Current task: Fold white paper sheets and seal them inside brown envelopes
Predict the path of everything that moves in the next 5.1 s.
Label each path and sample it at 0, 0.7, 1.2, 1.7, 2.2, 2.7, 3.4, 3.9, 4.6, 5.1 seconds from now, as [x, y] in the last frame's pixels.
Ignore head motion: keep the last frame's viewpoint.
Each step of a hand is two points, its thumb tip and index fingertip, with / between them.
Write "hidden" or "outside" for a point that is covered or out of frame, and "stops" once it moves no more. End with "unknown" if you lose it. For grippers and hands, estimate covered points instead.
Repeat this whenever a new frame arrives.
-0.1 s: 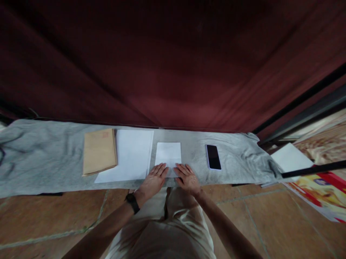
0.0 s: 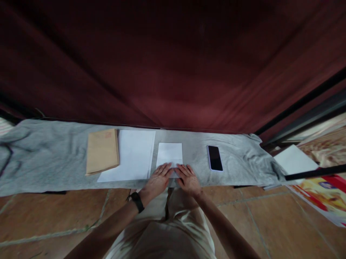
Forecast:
left hand: [166, 178]/[173, 170] [175, 171]/[178, 164] [172, 163]/[173, 155] [156, 176]/[165, 169] [156, 175]/[163, 170] [158, 166]/[159, 167] [159, 156]/[158, 159] [159, 156]/[158, 157] [160, 155]/[158, 156] [163, 155]/[164, 152]
right hand: [178, 179]/[174, 170] [178, 179]/[174, 171] [178, 179]/[175, 169] [180, 177]/[174, 172] [183, 174]/[177, 170] [182, 166]/[179, 166] [182, 157]/[182, 157] [182, 158]/[183, 154] [168, 159]/[171, 151] [173, 159]/[177, 151]

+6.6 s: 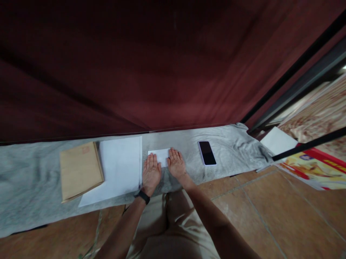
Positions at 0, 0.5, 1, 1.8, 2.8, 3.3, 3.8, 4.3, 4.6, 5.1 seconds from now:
folded white paper sheet: [160, 158] [161, 158] [161, 158] [161, 159] [159, 154] [163, 161] [163, 163] stops
left hand: [159, 165]/[155, 155] [161, 170]/[157, 160] [162, 177]/[153, 166] [160, 178]/[153, 167] [151, 162]/[149, 150] [155, 168]/[153, 163] [150, 163]/[151, 151] [150, 166]/[147, 153] [165, 168]/[161, 159] [162, 171]/[157, 161]
right hand: [168, 159]/[170, 150] [172, 159]/[173, 150] [174, 159]/[175, 151] [168, 166]/[169, 155] [168, 160]/[163, 156] [171, 165]/[169, 162] [177, 166]/[177, 159] [163, 170]/[161, 161] [166, 171]/[162, 161] [170, 168]/[170, 159]

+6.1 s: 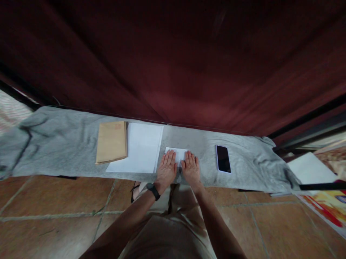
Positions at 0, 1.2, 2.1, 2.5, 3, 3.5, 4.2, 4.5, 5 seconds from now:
left hand: [175, 164]/[174, 153] [178, 168]/[174, 156] [179, 175]/[177, 161] [176, 174]/[173, 161] [169, 168]/[177, 160] [167, 168]/[177, 160] [164, 167]/[173, 160] [165, 166]/[172, 159] [172, 155]/[170, 154]
right hand: [183, 163]/[186, 153] [188, 164]/[190, 155] [186, 165]/[186, 155] [184, 166]/[185, 156] [185, 166]/[187, 156] [185, 166]/[186, 156] [176, 159]/[176, 151] [185, 159]/[187, 151] [190, 158]/[187, 156]

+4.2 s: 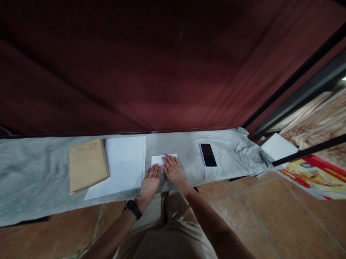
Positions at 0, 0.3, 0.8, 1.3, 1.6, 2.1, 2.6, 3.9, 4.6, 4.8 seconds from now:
left hand: [153, 178]/[161, 169] [153, 177]/[160, 168] [157, 164]/[155, 164] [155, 165]/[157, 162] [155, 166]/[155, 161] [160, 169]/[160, 164] [167, 173]/[160, 163] [165, 184]/[160, 172] [172, 188]/[171, 175] [171, 188]/[170, 175]
right hand: [163, 167]/[162, 159] [172, 164]/[173, 156] [176, 162]/[174, 161] [173, 164]/[171, 156] [165, 173]/[163, 164] [174, 171]/[175, 161] [175, 171]/[177, 161] [173, 175]/[177, 164] [178, 177]/[180, 166] [174, 179]/[173, 168]

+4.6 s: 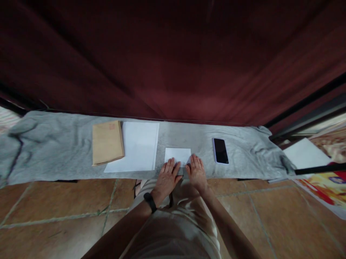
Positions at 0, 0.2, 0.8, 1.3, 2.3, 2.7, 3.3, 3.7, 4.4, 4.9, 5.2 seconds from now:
left hand: [180, 176]/[180, 163] [179, 175]/[180, 164] [179, 176]/[180, 164] [181, 177]/[181, 164] [169, 162]/[174, 156] [166, 166]/[171, 164] [172, 164]/[174, 153] [175, 162]/[175, 150] [178, 162]/[175, 151] stops
right hand: [188, 167]/[190, 157] [183, 168]/[184, 158] [183, 163]/[186, 153] [183, 162]/[184, 152] [186, 162]/[182, 164] [188, 163]/[183, 163] [178, 156]/[174, 151] [176, 158]/[174, 150] [188, 161]/[190, 151] [180, 160]/[179, 151] [181, 161]/[183, 151]

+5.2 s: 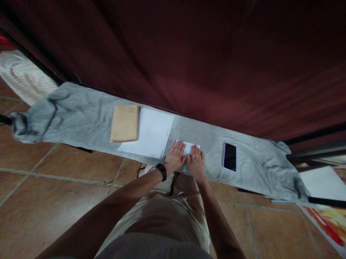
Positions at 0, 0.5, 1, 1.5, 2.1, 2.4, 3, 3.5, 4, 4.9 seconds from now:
left hand: [185, 157]/[185, 146] [185, 157]/[184, 146] [184, 156]/[184, 145] [182, 157]/[180, 146] [177, 156]/[178, 148] [177, 154]/[176, 145] [174, 143]/[178, 147] [180, 149]/[178, 150] [179, 148]/[178, 149] [190, 153]/[189, 145]
right hand: [188, 156]/[192, 147] [194, 159]/[199, 150] [201, 159]/[203, 149] [194, 157]/[198, 149] [194, 158]/[196, 150] [195, 158]/[196, 150] [201, 154]/[196, 150] [199, 148]/[199, 140] [182, 153]/[185, 144] [192, 155]/[197, 147]

